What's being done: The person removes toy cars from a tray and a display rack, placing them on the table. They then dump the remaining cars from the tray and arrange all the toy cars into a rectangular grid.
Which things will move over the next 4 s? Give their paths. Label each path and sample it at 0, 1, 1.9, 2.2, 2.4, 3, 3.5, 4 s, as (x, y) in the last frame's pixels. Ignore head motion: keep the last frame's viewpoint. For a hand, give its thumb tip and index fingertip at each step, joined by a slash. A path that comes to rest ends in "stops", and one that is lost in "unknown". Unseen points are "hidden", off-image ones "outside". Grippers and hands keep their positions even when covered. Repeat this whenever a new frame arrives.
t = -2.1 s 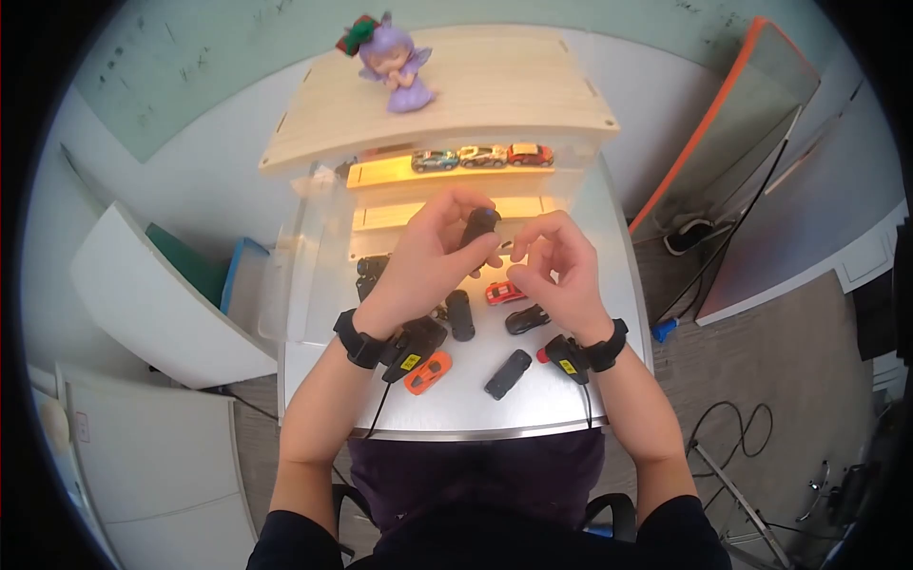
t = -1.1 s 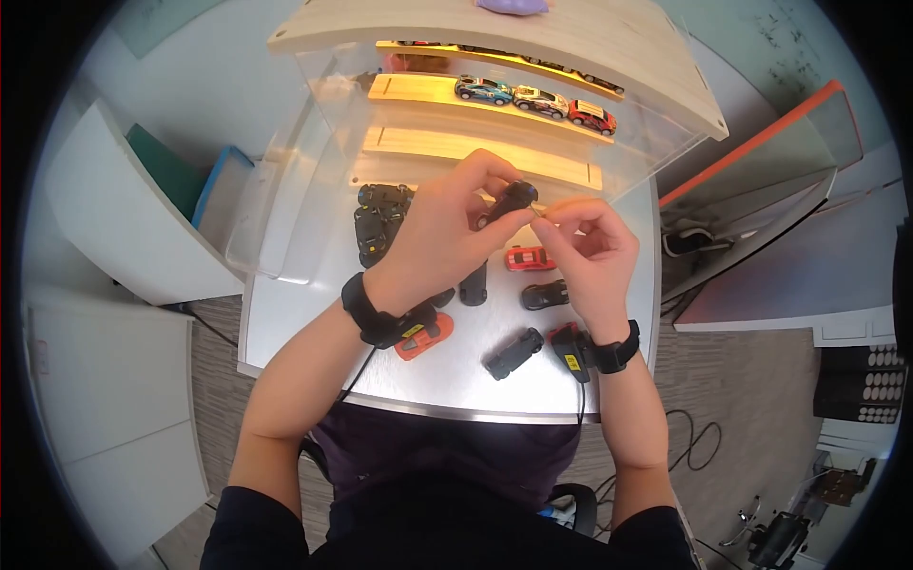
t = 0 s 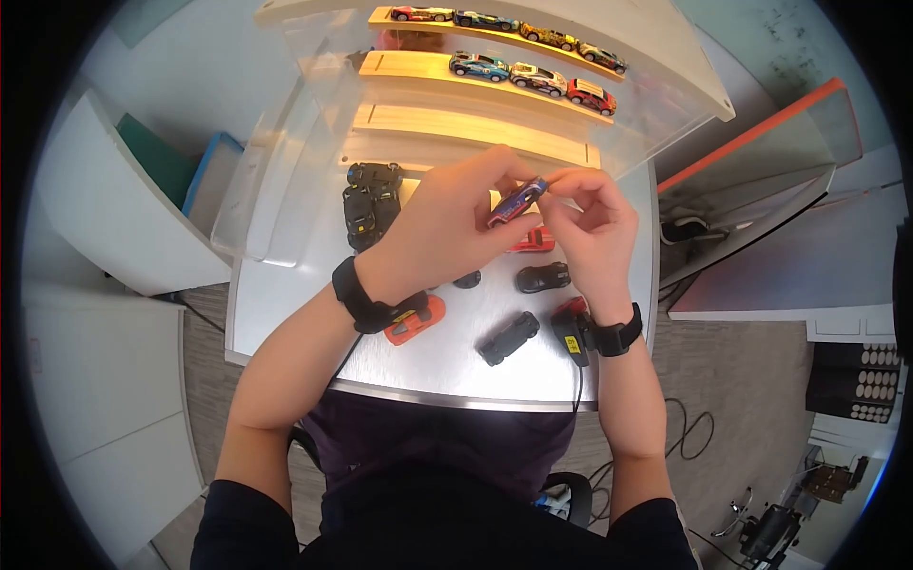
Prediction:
blue and red toy race car: (516, 201) (513, 208) (518, 208) (514, 199) (520, 201) (526, 196) (528, 201) (534, 194)
left hand: (528, 221)/(526, 190) (526, 218)/(519, 199) (534, 227)/(542, 186) (523, 216)/(533, 184) (522, 219)/(541, 186) (514, 210)/(537, 180) (511, 215)/(532, 184) (523, 219)/(547, 178)
right hand: (542, 202)/(553, 185) (538, 206)/(554, 186) (544, 205)/(548, 179) (542, 207)/(543, 165) (536, 207)/(542, 161) (539, 208)/(551, 159) (537, 216)/(553, 164) (542, 202)/(561, 159)

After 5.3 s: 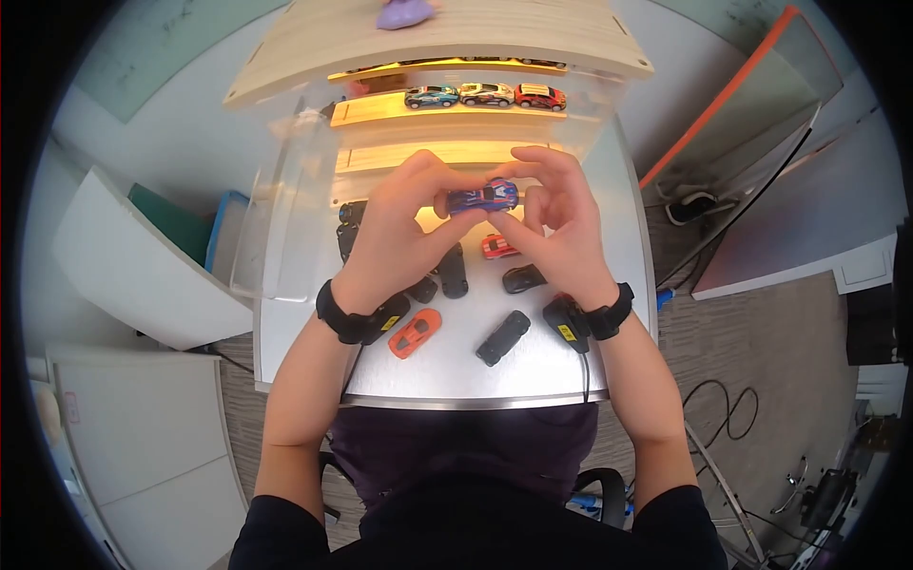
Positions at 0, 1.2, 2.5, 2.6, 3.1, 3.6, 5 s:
blue and red toy race car: (481, 198) (375, 99) stops
teal toy car with white roof: hidden hidden (372, 220) (372, 226) (461, 200) (544, 195) (539, 147)
left hand: (473, 218)/(477, 185) (361, 104)/(365, 90) (375, 228)/(376, 205) (377, 240)/(379, 217) (464, 225)/(471, 189) (535, 212)/(544, 181) (352, 232)/(340, 226)
right hand: (494, 221)/(509, 152) (624, 142)/(617, 160) (618, 143)/(612, 162) stops

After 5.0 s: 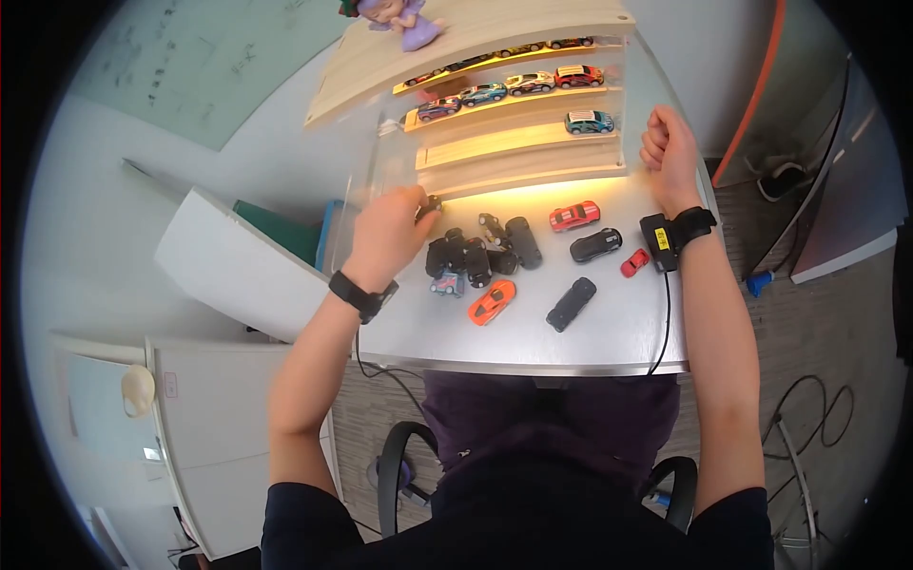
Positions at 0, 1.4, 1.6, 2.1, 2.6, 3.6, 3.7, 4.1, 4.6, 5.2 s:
yellow toy rally car: (428, 208) (536, 127) stops
silver toy rally car: (494, 229) (494, 229) (494, 229) (494, 229) (482, 221) (490, 131) stops
navy blue toy car: (524, 242) (524, 242) (524, 242) (524, 242) (524, 242) (524, 242) (524, 242) (524, 242) (511, 216) (530, 246)
left hand: (432, 216)/(421, 212) (532, 134)/(530, 115) (538, 135)/(538, 114) (525, 144)/(522, 125) (473, 229)/(485, 217) (487, 142)/(490, 122) (490, 141)/(494, 122) (504, 159)/(507, 143) (493, 229)/(501, 205) (493, 242)/(497, 223)

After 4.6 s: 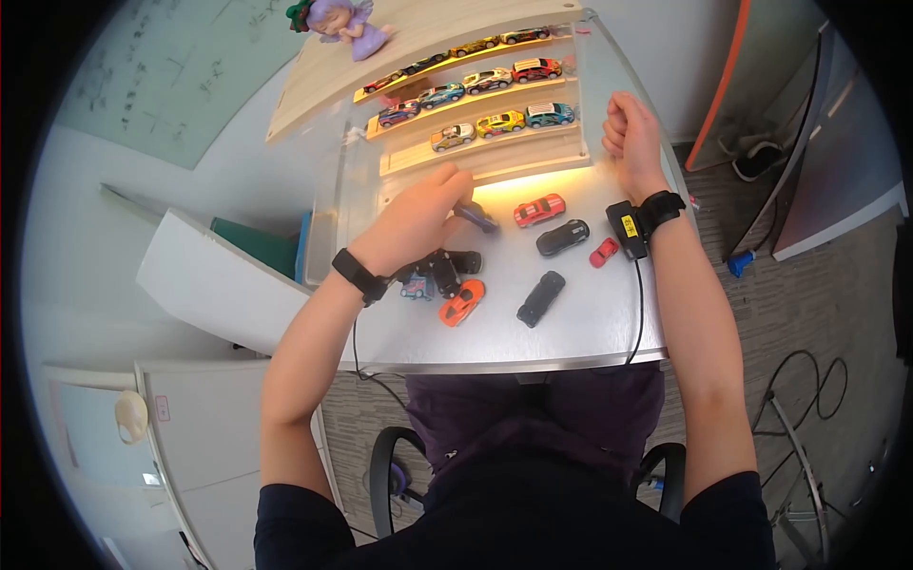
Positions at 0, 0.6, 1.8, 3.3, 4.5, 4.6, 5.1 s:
navy blue toy car: (475, 215) (496, 244) (495, 241) (403, 149) (499, 252) stops
yellow and black toy sports car: (462, 262) (462, 262) (463, 228) stops
green toy car: hidden hidden hidden (419, 255) (374, 171) (382, 160) (406, 147)
left hand: (458, 229)/(464, 205) (458, 242)/(461, 223) (473, 245)/(468, 226) (397, 164)/(400, 144) (398, 168)/(389, 175) (398, 154)/(393, 161) (406, 161)/(414, 124)

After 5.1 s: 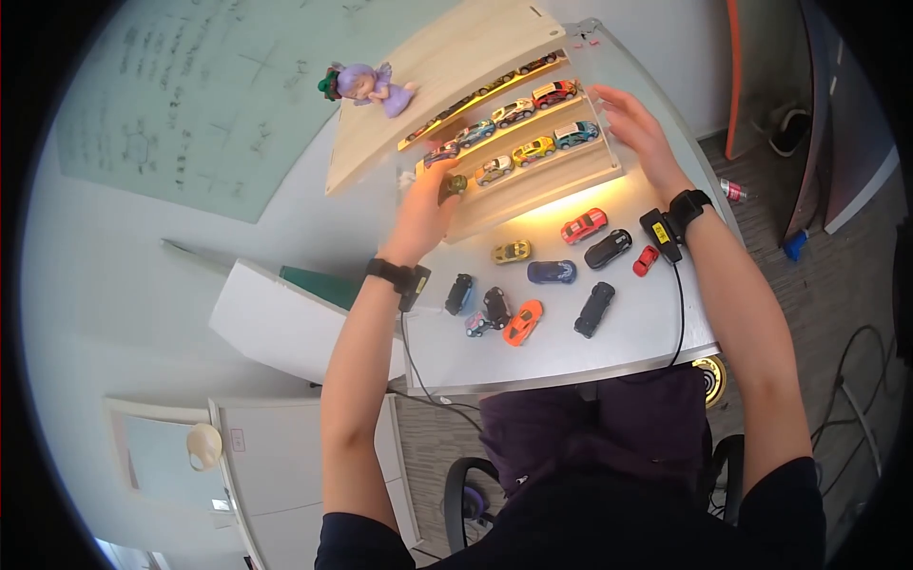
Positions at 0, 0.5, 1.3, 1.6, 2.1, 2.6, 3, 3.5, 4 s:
bright blue toy car: (461, 294) (461, 294) (472, 287) (483, 268) (476, 270) (586, 169) (591, 167) (593, 164) (592, 181)
left hand: (455, 198)/(455, 164) (460, 193)/(459, 169) (466, 292)/(466, 270) (478, 273)/(472, 254) (458, 280)/(468, 258) (575, 187)/(565, 175) (572, 183)/(570, 178) (569, 180)/(570, 171) (584, 192)/(577, 173)

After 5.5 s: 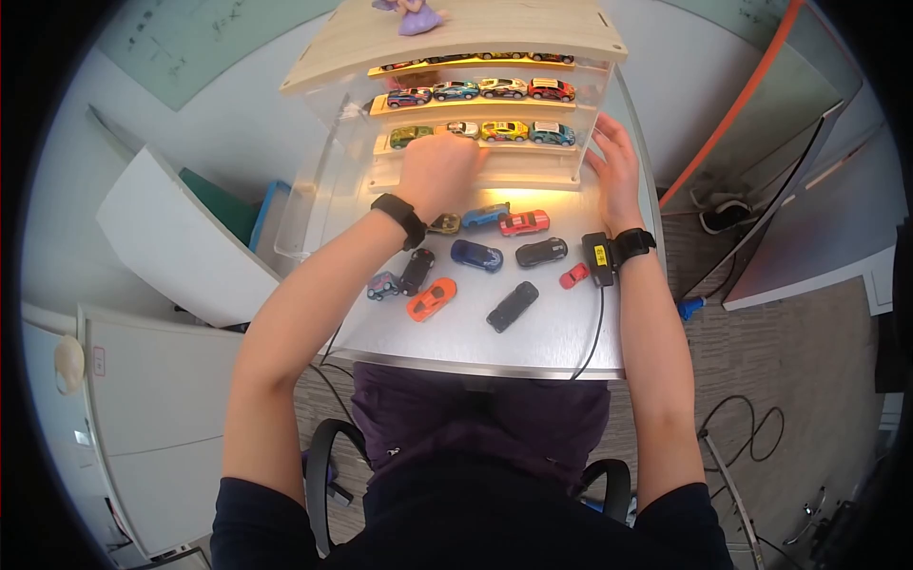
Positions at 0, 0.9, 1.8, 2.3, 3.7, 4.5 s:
yellow and black toy sports car: (444, 224) (444, 224) (444, 224) (444, 224) (566, 162) (552, 162)
bright blue toy car: (485, 215) (485, 215) (485, 215) (485, 215) (485, 215) (506, 168)
left hand: (486, 154)/(461, 164) (525, 163)/(487, 168) (523, 145)/(484, 154) (522, 146)/(488, 152) (558, 170)/(548, 160) (504, 178)/(503, 160)

